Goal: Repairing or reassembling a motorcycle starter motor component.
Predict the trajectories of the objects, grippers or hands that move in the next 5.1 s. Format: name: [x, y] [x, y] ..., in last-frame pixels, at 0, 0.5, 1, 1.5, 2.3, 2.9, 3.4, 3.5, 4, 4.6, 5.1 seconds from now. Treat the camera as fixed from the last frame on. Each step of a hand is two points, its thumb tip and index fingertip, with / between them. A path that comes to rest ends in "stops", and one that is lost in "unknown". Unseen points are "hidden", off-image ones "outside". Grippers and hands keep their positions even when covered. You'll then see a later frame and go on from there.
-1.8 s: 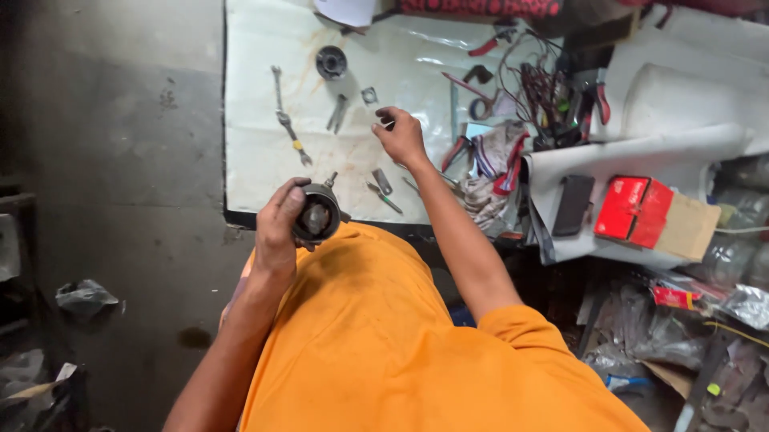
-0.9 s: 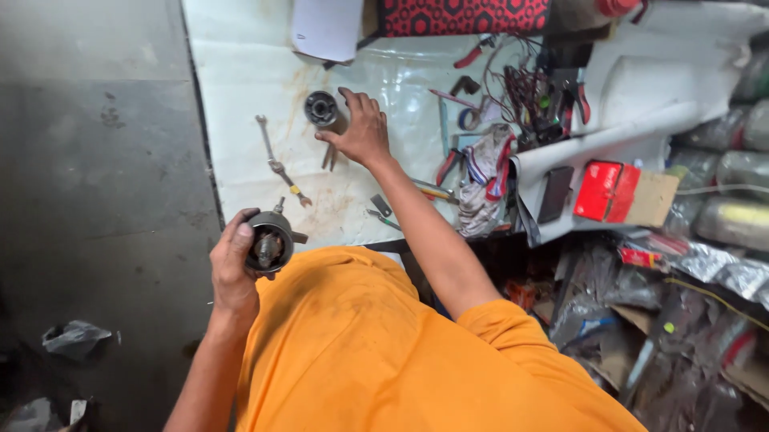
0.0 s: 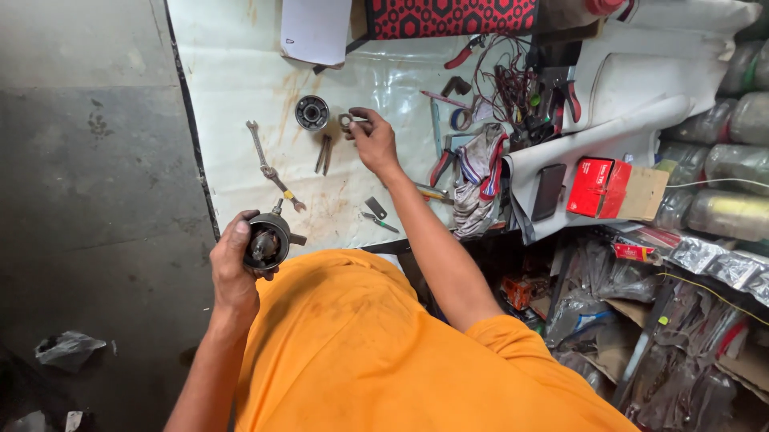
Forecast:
cylindrical starter motor body: [266, 242] [266, 242] [263, 242] [261, 242] [267, 240] [283, 231] [332, 280] [343, 290] [352, 336] [372, 368] [388, 364]
round metal motor end cap: [311, 113] [311, 113] [311, 113] [311, 113] [309, 116] [347, 135] [464, 323] [495, 373] [473, 390] [465, 391] [496, 415]
small tabbed metal washer: [346, 121] [313, 117] [310, 118] [308, 116] [309, 117] [344, 132] [429, 284] [448, 319] [437, 331] hidden hidden
left hand: [238, 223]/[260, 214] [241, 222]/[263, 214] [236, 222]/[259, 214] [233, 222]/[259, 213] [239, 221]/[261, 212] [264, 215]/[272, 201] [313, 290]/[309, 235] [327, 304]/[319, 247] [372, 360]/[297, 320] [411, 365]/[336, 397] [410, 394]/[329, 378]
right hand: [352, 122]/[351, 111] [318, 117]/[317, 108] [313, 115]/[317, 101] [323, 115]/[324, 102] [306, 147]/[315, 93] [328, 153]/[350, 115] [441, 318]/[417, 248] [462, 353]/[438, 287] [441, 371]/[432, 301] [419, 367]/[426, 304] [418, 376]/[458, 335]

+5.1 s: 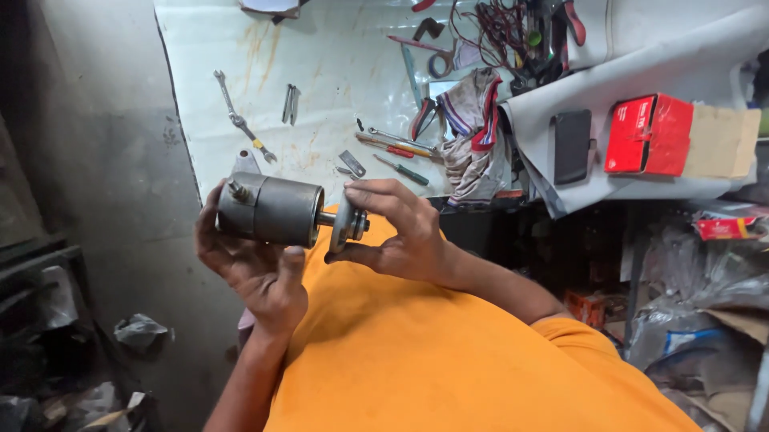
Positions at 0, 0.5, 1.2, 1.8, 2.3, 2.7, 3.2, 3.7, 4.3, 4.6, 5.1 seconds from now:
cylindrical starter motor body: [270, 210] [299, 215] [295, 230] [289, 206] [312, 209] [307, 220] [301, 237] [306, 260] [302, 236] [303, 217] [259, 200]
round metal motor end cap: [346, 223] [358, 226] [333, 260] [319, 228] [327, 228] [324, 243] [319, 262] [327, 283] [317, 262] [321, 227] [259, 203]
left hand: [298, 248]/[202, 209] [331, 254]/[244, 227] [331, 280]/[236, 208] [303, 245]/[258, 186] [300, 245]/[290, 186] [286, 255]/[293, 192] [286, 277]/[305, 208] [291, 301]/[317, 239] [277, 280]/[316, 218] [302, 266]/[308, 198] [281, 248]/[252, 165]
right hand: [334, 260]/[354, 189] [339, 266]/[365, 195] [326, 290]/[348, 229] [313, 266]/[332, 197] [316, 259]/[343, 196] [304, 272]/[332, 210] [312, 289]/[310, 225] [304, 318]/[321, 237] [301, 298]/[312, 213] [302, 259]/[317, 181] [282, 229]/[282, 160]

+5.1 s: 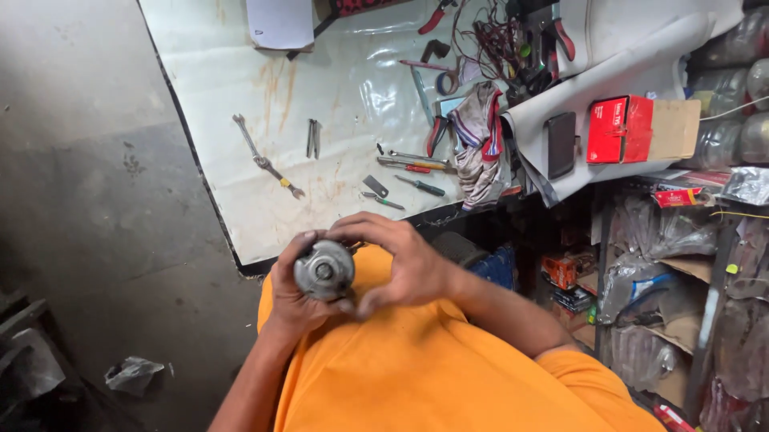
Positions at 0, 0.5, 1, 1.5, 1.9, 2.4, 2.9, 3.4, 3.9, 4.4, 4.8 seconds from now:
cylindrical starter motor body: [323, 269] [306, 258] [357, 280] [442, 316] [428, 306] [416, 303] [445, 337] [453, 348] [462, 352] [451, 345] [447, 337]
round metal motor end cap: [323, 271] [306, 260] [358, 282] [451, 323] [441, 305] [423, 301] [456, 336] [473, 346] [484, 348] [474, 339] [471, 331]
long steel bolt: [316, 139] [355, 150] [396, 162] [524, 355] [504, 352] [488, 341] [492, 364] [504, 379] outside [512, 406] [506, 386]
left hand: [351, 312]/[310, 235] [345, 282]/[292, 225] [398, 308]/[346, 238] [477, 338]/[443, 284] [472, 329]/[422, 272] [451, 315]/[411, 266] [465, 384]/[453, 317] [488, 388]/[474, 292] [495, 389]/[491, 309] [490, 368]/[472, 304] [482, 366]/[474, 292]
right hand: [352, 295]/[340, 226] [321, 144]/[329, 131] [406, 151]/[404, 139] [527, 355]/[563, 355] [501, 335]/[521, 342] [477, 339]/[508, 299] [523, 390]/[455, 382] [506, 387]/[468, 333] [559, 428]/[538, 400] [512, 397]/[530, 382] [510, 368]/[511, 353]

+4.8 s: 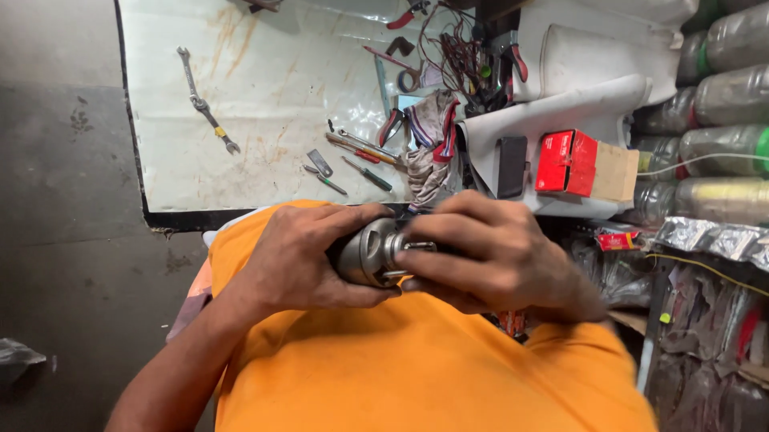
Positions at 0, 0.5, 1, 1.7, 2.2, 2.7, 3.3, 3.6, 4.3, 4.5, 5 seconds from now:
cylindrical starter motor body: [354, 254] [348, 251] [346, 249] [353, 238] [352, 235] [323, 265] [282, 278] [243, 255] [241, 222] [234, 208] [267, 177]
round metal motor end cap: [380, 251] [376, 247] [371, 246] [379, 234] [368, 235] [318, 260] [279, 258] [232, 226] [242, 217] [233, 206] [262, 176]
long steel bolt: [395, 275] [397, 266] [399, 258] [391, 252] [363, 256] [278, 268] [241, 253] [193, 211] [207, 214] [197, 207] [243, 180]
long steel bolt: hidden hidden hidden hidden hidden [431, 221] [302, 262] [261, 223] [269, 208] [271, 199] [276, 170]
left hand: [387, 291]/[388, 210] [385, 299]/[369, 216] [386, 297]/[355, 210] [386, 271]/[368, 198] [377, 274]/[363, 193] [306, 303]/[352, 230] [245, 306]/[320, 248] [179, 256]/[285, 226] [220, 251]/[282, 197] [215, 238]/[270, 189] [265, 184]/[275, 165]
right hand: [410, 280]/[408, 252] [391, 274]/[372, 246] [388, 285]/[377, 223] [399, 306]/[398, 223] [451, 303]/[471, 237] [451, 190]/[447, 163] [321, 245]/[317, 227] [279, 230]/[269, 219] [268, 227]/[263, 193] [270, 210]/[287, 175] [274, 272]/[275, 266]

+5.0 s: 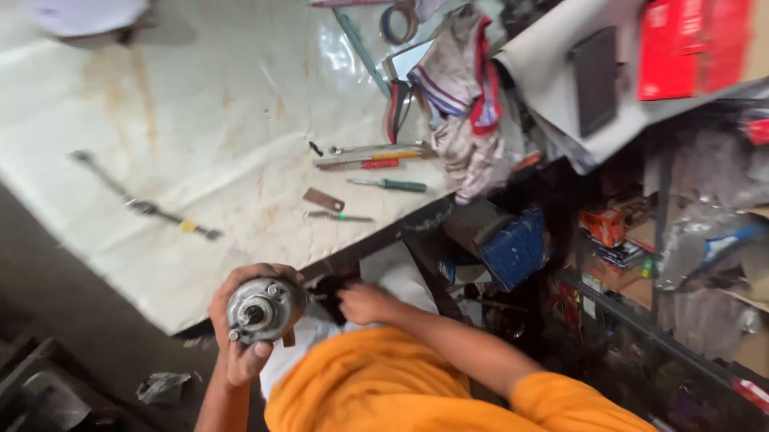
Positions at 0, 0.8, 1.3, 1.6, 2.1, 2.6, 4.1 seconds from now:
cylindrical starter motor body: [267, 310] [307, 227] [299, 226] [267, 264] [293, 269] [300, 195] [337, 239]
round metal motor end cap: [260, 311] [307, 228] [297, 215] [251, 256] [283, 259] [294, 182] [335, 235]
long steel bolt: [237, 335] [290, 240] [284, 226] hidden hidden hidden [304, 236]
long steel bolt: [275, 290] [322, 216] [311, 194] hidden hidden hidden [366, 225]
small silver spanner: [108, 180] [108, 180] [108, 180] [108, 180] [141, 177] [368, 98] [408, 237]
left hand: [263, 339]/[275, 270] [320, 253]/[309, 199] [315, 244]/[302, 195] [259, 275]/[241, 215] [288, 287]/[282, 233] [307, 218]/[299, 169] [351, 275]/[364, 205]
right hand: [339, 308]/[338, 300] [345, 301]/[339, 302] [379, 300]/[367, 304] [402, 279]/[384, 283] [187, 221]/[160, 230] [357, 118]/[348, 108] [411, 242]/[408, 232]

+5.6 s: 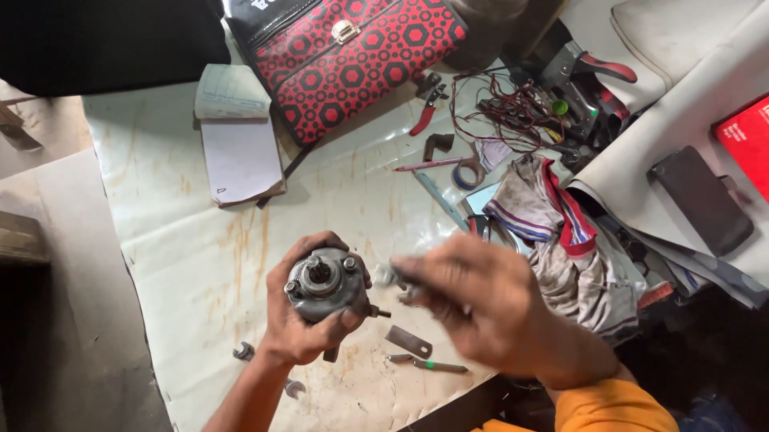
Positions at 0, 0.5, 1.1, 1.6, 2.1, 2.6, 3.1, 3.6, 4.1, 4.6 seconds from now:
cylindrical starter motor body: [327, 292] [345, 308] [352, 314] [353, 317] [353, 324] [353, 324] [354, 326] [346, 313] [340, 353] [354, 376]
round metal motor end cap: [322, 283] [348, 304] [354, 311] [356, 314] [354, 321] [354, 321] [355, 323] [347, 308] [332, 341] [354, 370]
long steel bolt: [292, 287] [323, 310] [328, 314] [329, 317] [327, 323] [327, 324] [327, 327] [324, 316] [309, 340] [331, 362]
long steel bolt: [350, 263] [376, 285] hidden hidden hidden hidden hidden hidden [354, 334] [380, 369]
small silver spanner: [408, 282] [406, 275] [412, 294] [418, 301] [416, 302] [415, 298] [414, 300] [408, 286] [374, 303] [364, 327]
left hand: [351, 308]/[342, 247] [376, 338]/[364, 266] [382, 355]/[376, 280] [383, 355]/[375, 279] [379, 367]/[380, 288] [383, 367]/[379, 296] [386, 365]/[377, 294] [384, 345]/[364, 273] [332, 372]/[357, 319] [348, 416]/[388, 356]
right hand: [411, 290]/[399, 257] [384, 299]/[386, 280] [400, 316]/[391, 288] [392, 314]/[391, 293] [391, 324]/[396, 299] [392, 321]/[396, 289] [391, 321]/[397, 300] [383, 297]/[389, 279] [386, 312]/[365, 302] [391, 337]/[362, 333]

